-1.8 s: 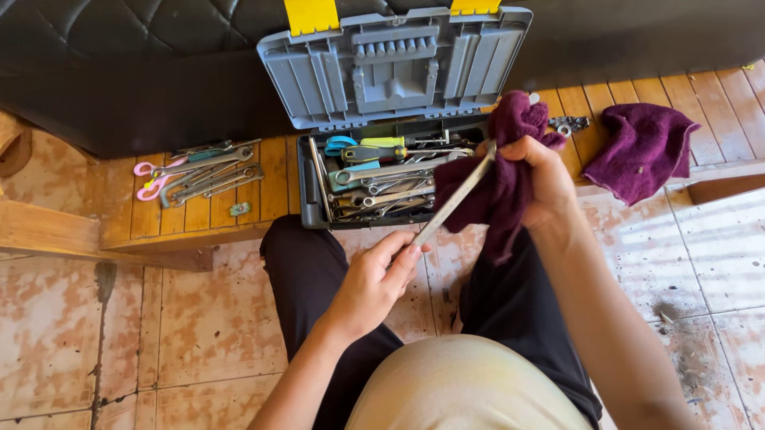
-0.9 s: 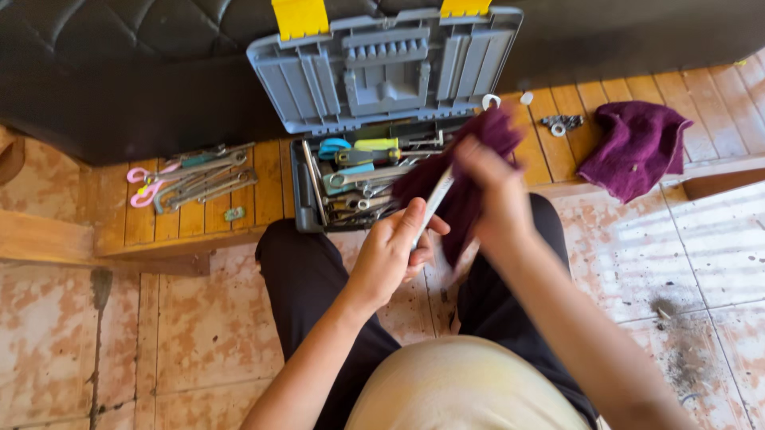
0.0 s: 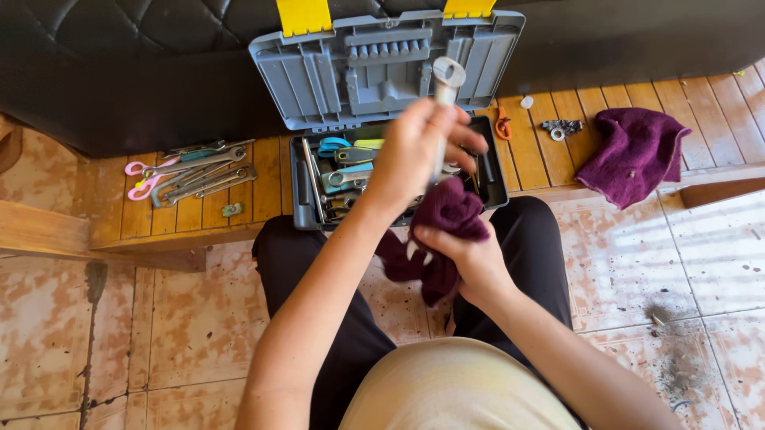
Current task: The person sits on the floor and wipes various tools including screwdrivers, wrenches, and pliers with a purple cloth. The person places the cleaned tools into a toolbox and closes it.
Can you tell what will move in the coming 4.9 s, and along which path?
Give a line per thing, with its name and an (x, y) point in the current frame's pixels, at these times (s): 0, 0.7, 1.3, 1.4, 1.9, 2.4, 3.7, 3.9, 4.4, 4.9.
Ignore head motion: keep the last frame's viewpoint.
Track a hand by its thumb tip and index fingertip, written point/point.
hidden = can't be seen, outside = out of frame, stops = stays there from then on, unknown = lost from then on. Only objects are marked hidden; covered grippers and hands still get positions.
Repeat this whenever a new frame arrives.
purple wiping cloth: (440, 229) (533, 142) (539, 167) (518, 180) (514, 202) (521, 193) (434, 184) (437, 184) (484, 167) (518, 173)
large combination wrench: (433, 161) (443, 195) (452, 207) (449, 195) (441, 195) (399, 154) (391, 159) stops
dark metal hex key: hidden hidden hidden hidden hidden hidden hidden hidden (369, 134) (473, 201)
left hand: (451, 108)/(466, 120) (384, 231)/(399, 222) (402, 248)/(414, 242) (412, 246)/(418, 237) (398, 214)/(397, 212) (365, 166)/(369, 157) (200, 189)/(200, 182) (196, 185)/(194, 178) (348, 211)/(360, 204) (445, 242)/(445, 219)
right hand: (422, 232)/(426, 212) (513, 135)/(529, 117) (584, 120)/(559, 123) (563, 148)/(520, 143) (524, 175)/(518, 169) (519, 176)/(522, 161) (438, 187)/(424, 159) (441, 194)/(433, 158) (480, 194)/(493, 163) (518, 159)/(521, 146)

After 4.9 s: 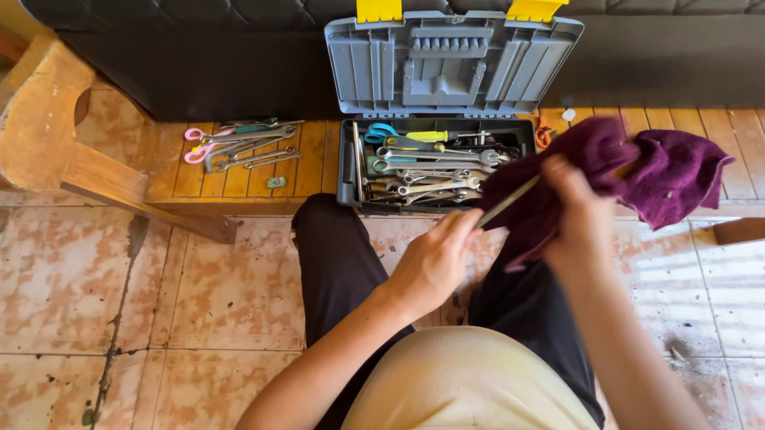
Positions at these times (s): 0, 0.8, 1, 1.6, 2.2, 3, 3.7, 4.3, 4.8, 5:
purple wiping cloth: (552, 179) (530, 211) (495, 230) (469, 247) (497, 194) stops
dark metal hex key: (508, 201) hidden hidden (415, 199) (393, 123) (411, 138) (492, 89) (466, 113) (475, 116) (473, 124)
yellow-handled screwdriver: (430, 136) (430, 136) (430, 136) (430, 136) (430, 136) (426, 162) stops
left hand: (477, 237)/(479, 216) (478, 224)/(487, 231) (474, 208)/(475, 201) (390, 165)/(412, 177) (394, 148)/(399, 128) (399, 166)/(403, 153) (481, 112)/(489, 99) (463, 127)/(470, 121) (468, 133)/(470, 124) (470, 152)/(467, 148)
right hand: (554, 165)/(556, 155) (526, 210)/(534, 193) (485, 241)/(492, 223) (465, 259)/(469, 239) (462, 175)/(458, 143) (485, 202)/(448, 180) stops

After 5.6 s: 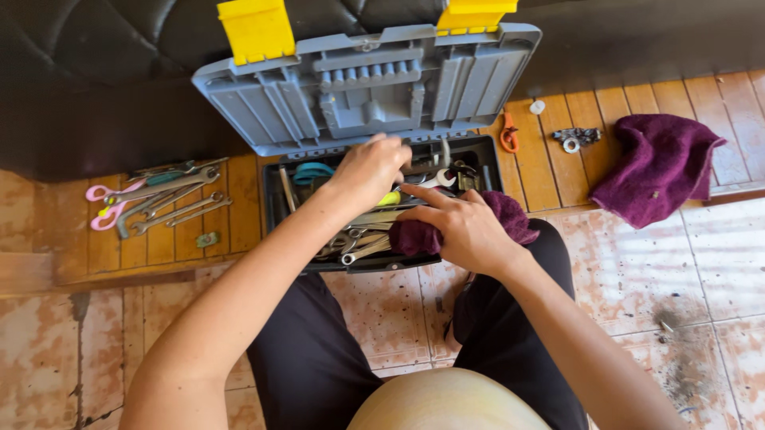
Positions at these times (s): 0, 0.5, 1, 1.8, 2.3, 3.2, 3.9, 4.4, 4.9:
purple wiping cloth: (460, 227) (461, 224) (445, 225) (432, 224) (440, 229) (488, 200) (520, 218) (432, 294) (435, 281)
dark metal hex key: (421, 168) (401, 165) (382, 174) (382, 174) (382, 174) hidden hidden hidden hidden
long silver hex key: (149, 202) (149, 202) hidden hidden hidden (202, 190) (475, 289) (455, 271) (450, 262)
yellow-handled screwdriver: (390, 198) (379, 203) (376, 185) (378, 166) stops
left hand: (398, 175)/(400, 164) (378, 175)/(378, 172) (136, 197)/(145, 181) (116, 200)/(117, 198) (129, 192)/(121, 188) (155, 233)/(176, 239) (416, 350)/(410, 329) (401, 323)/(423, 341) (425, 329)/(448, 352)
right hand: (443, 241)/(404, 216) (446, 240)/(404, 215) (433, 234)/(399, 213) (431, 232)/(407, 201) (433, 234)/(413, 206) (487, 183)/(497, 164) (588, 146)/(570, 148) (437, 276)/(437, 257) (435, 272)/(423, 271)

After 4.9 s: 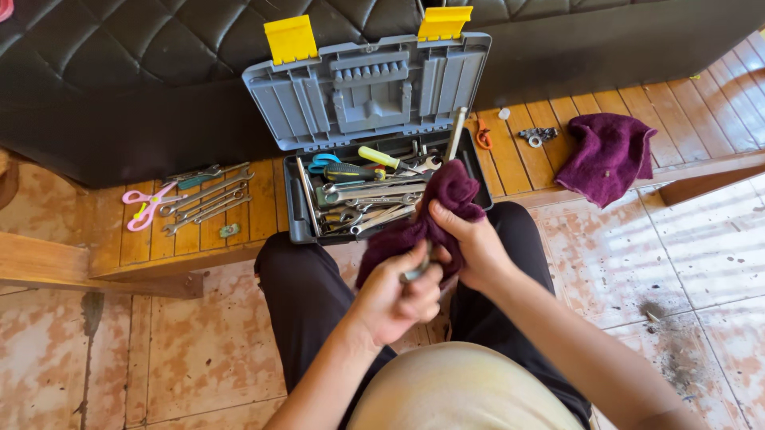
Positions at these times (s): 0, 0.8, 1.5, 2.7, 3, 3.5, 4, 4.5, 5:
purple wiping cloth: (430, 217) (425, 269) (485, 226) (471, 162) (453, 166) (449, 173) (443, 181) (443, 183) (449, 182)
long silver hex key: (440, 191) (456, 211) (471, 230) (389, 157) stops
yellow-handled screwdriver: (380, 156) (380, 156) (380, 156) (393, 175) stops
left hand: (425, 244)/(443, 257) (396, 280)/(370, 271) (425, 261)/(425, 258) (371, 184)/(389, 167) (383, 186)/(385, 171) (387, 161)/(376, 153) (189, 209)/(190, 205) (196, 227)/(187, 221) (184, 231)/(184, 225)
right hand: (430, 208)/(421, 212) (435, 278)/(417, 249) (515, 153)/(493, 168) (453, 139)/(454, 126) (430, 146)/(437, 122) (434, 168)/(445, 148) (428, 179)/(438, 158) (427, 180)/(435, 158) (432, 178)/(446, 157)

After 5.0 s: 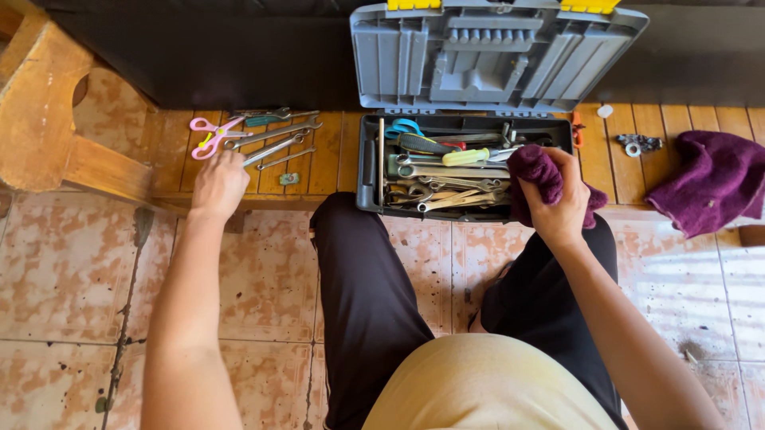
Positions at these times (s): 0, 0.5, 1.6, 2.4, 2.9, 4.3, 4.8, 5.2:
purple wiping cloth: (540, 182) (621, 183) (574, 201) (483, 258) (486, 255) (605, 211) (560, 195) (554, 195)
medium combination wrench: (268, 150) (441, 175) (554, 210) (449, 202) (449, 199) (476, 182) (457, 182) (457, 182)
left hand: (236, 169)/(237, 162) (424, 215)/(428, 213) (525, 249)/(520, 241) (425, 177)/(443, 171) (418, 170)/(428, 171) (468, 190)/(466, 178) (425, 160)/(424, 152) (265, 161)/(264, 157)
right hand: (521, 173)/(544, 153) (660, 171)/(651, 154) (609, 155)/(589, 154) (466, 270)/(467, 252) (476, 266)/(493, 230) (615, 183)/(626, 177) (555, 179)/(571, 179) (547, 184)/(567, 180)

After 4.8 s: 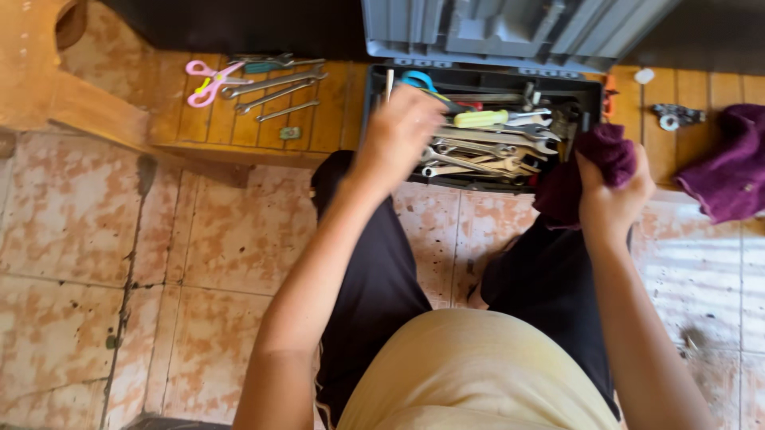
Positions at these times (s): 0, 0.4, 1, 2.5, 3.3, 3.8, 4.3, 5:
purple wiping cloth: (586, 170) (579, 170) (628, 175) (544, 220) (512, 242) (513, 241) (522, 239) (571, 219)
small combination wrench: (288, 111) (291, 111) (426, 154) hidden hidden hidden (488, 195) (463, 131)
left hand: (437, 123)/(437, 113) (268, 116)/(266, 112) (412, 165)/(419, 148) (525, 241)/(522, 223) (506, 232)/(510, 222) (504, 201)/(495, 196) (461, 158)/(476, 161) (456, 141)/(457, 140)
right hand: (582, 151)/(601, 152) (572, 157)/(596, 153) (739, 165)/(667, 128) (531, 213)/(528, 201) (499, 254)/(503, 239) (498, 252)/(500, 237) (510, 248)/(506, 230) (586, 185)/(590, 173)

